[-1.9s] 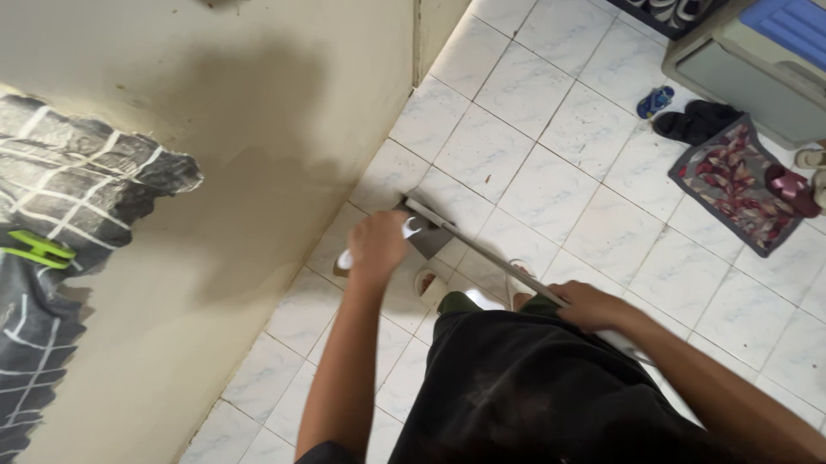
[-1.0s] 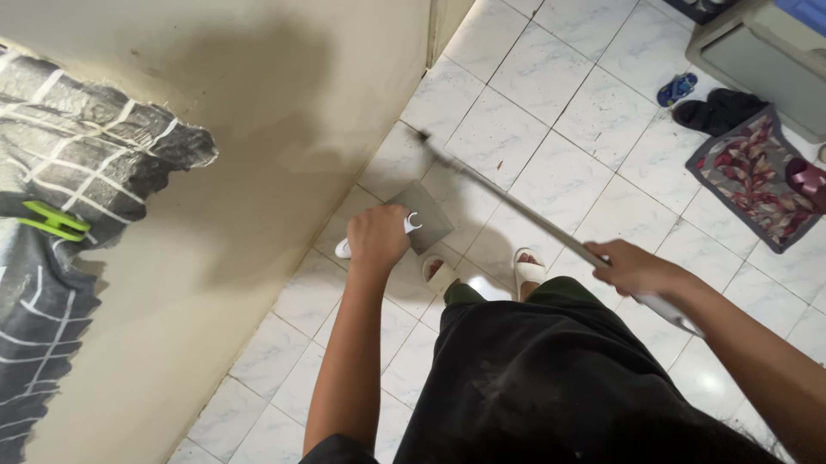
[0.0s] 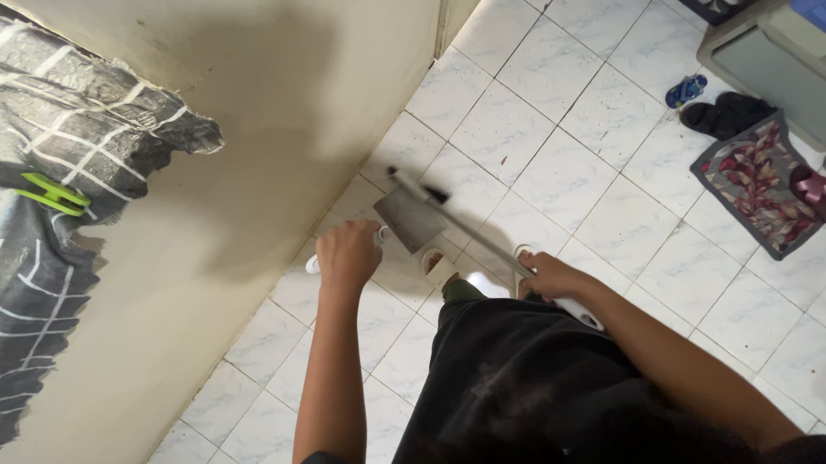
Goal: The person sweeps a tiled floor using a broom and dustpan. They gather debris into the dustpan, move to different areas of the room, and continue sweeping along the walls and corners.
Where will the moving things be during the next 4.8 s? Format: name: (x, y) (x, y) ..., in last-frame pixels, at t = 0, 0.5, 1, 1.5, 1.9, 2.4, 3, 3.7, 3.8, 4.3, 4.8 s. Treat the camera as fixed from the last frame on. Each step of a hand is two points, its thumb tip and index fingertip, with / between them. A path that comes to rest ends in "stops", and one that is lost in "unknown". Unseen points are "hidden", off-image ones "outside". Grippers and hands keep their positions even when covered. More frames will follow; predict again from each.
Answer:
grey and white broom with black bristles: (480, 240) (496, 223) (522, 201) (492, 232) (470, 248) (506, 168) (460, 137) (425, 225) (449, 208) (419, 220) (506, 213)
grey long-handled dustpan: (404, 223) (401, 223) (385, 232) (383, 228) (389, 226) (371, 231) (316, 235) (317, 242) stops
left hand: (367, 245)/(378, 235) (373, 243)/(377, 235) (336, 264)/(339, 262) (353, 255)/(364, 242) (367, 247)/(374, 232) (317, 268)/(319, 267) (264, 283)/(271, 281) (273, 267)/(275, 253) (274, 266)/(277, 250) (274, 256)/(277, 242) (266, 276)/(264, 267)
right hand: (522, 285)/(519, 265) (540, 279)/(532, 258) (572, 264)/(564, 242) (551, 276)/(538, 251) (520, 291)/(512, 284) (561, 226)/(555, 205) (478, 175)/(481, 165) (491, 244)/(470, 234) (514, 229)/(495, 214) (470, 257)/(466, 245) (567, 266)/(557, 246)

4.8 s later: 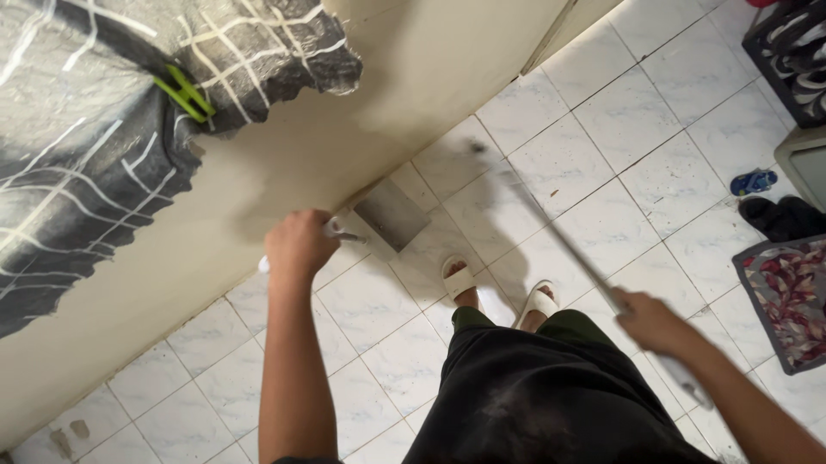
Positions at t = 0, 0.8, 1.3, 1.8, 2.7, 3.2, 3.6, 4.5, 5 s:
grey and white broom with black bristles: (568, 247) (457, 250) (560, 253) (514, 246) (589, 269) (676, 423) outside outside outside
grey long-handled dustpan: (382, 220) (373, 234) (386, 236) (386, 242) (418, 234) (617, 269) (731, 414) outside outside
left hand: (330, 236)/(330, 227) (333, 240)/(334, 225) (323, 258)/(333, 243) (319, 265)/(327, 251) (358, 255)/(366, 249) (541, 268)/(538, 264) (662, 388)/(674, 376) outside/(652, 463) (671, 448)/(672, 437)
right hand: (618, 318)/(610, 294) (507, 295)/(493, 276) (595, 306)/(589, 293) (566, 287)/(553, 265) (631, 336)/(628, 310) outside outside outside outside

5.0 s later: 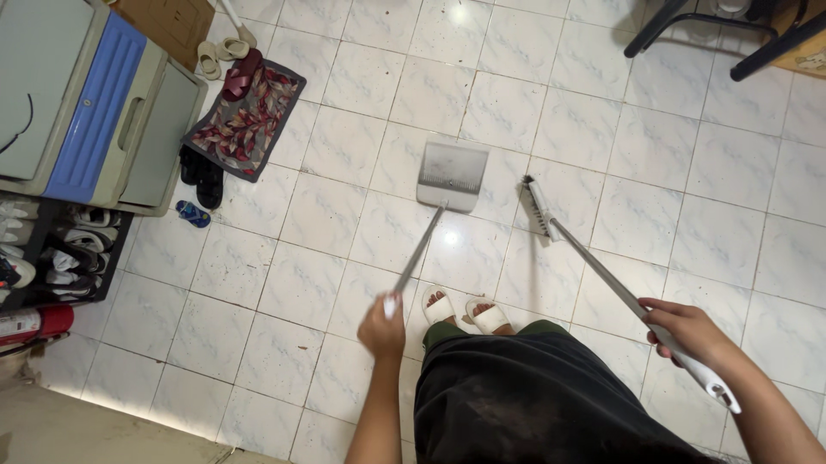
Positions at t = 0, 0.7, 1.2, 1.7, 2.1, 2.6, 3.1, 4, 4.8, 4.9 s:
grey and white broom with black bristles: (607, 277) (620, 280) (619, 296) (629, 281) (610, 278) (512, 252) (555, 283) (556, 291) (530, 267) (557, 268)
grey long-handled dustpan: (449, 186) (459, 165) (459, 167) (456, 213) (439, 219) (454, 211) (457, 209) (466, 234) (477, 241) (476, 240)
left hand: (397, 297)/(390, 296) (417, 292)/(413, 283) (416, 270)/(412, 266) (388, 238)/(378, 234) (407, 234)/(398, 219) (436, 218)/(431, 212) (438, 211)/(433, 205) (432, 234)/(426, 224) (459, 250)/(466, 224) (450, 250)/(458, 225)
right hand: (648, 317)/(638, 305) (662, 333)/(657, 320) (657, 351)/(657, 337) (665, 343)/(663, 325) (635, 327)/(635, 311) (525, 289)/(525, 280) (592, 350)/(590, 319) (594, 352)/(591, 324) (570, 319)/(564, 295) (596, 325)/(589, 298)

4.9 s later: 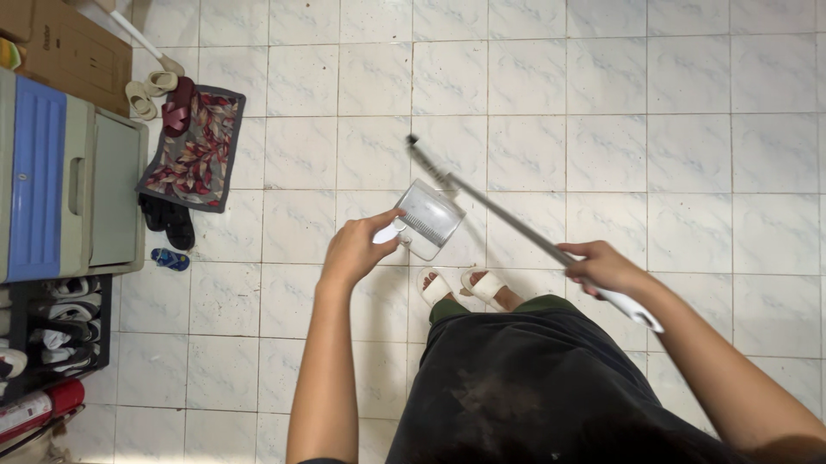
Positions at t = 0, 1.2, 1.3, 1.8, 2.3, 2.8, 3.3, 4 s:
grey and white broom with black bristles: (519, 227) (538, 233) (538, 233) (519, 247) (431, 242) (419, 237) (422, 228) (415, 231)
grey long-handled dustpan: (423, 223) (408, 221) (409, 219) (405, 223) (398, 227) (387, 234) (393, 235) (400, 253)
left hand: (399, 240)/(402, 212) (367, 249)/(382, 226) (373, 250)/(386, 227) (387, 248)/(388, 225) (400, 254)/(415, 217) (396, 252)/(410, 225) (391, 253)/(415, 220) (407, 250)/(414, 231)
right hand: (567, 274)/(557, 248) (569, 281)/(565, 256) (567, 276)/(565, 253) (551, 275)/(547, 256) (430, 219)/(426, 244) (413, 223)/(412, 246) (418, 215)/(424, 238) (416, 229)/(418, 241)

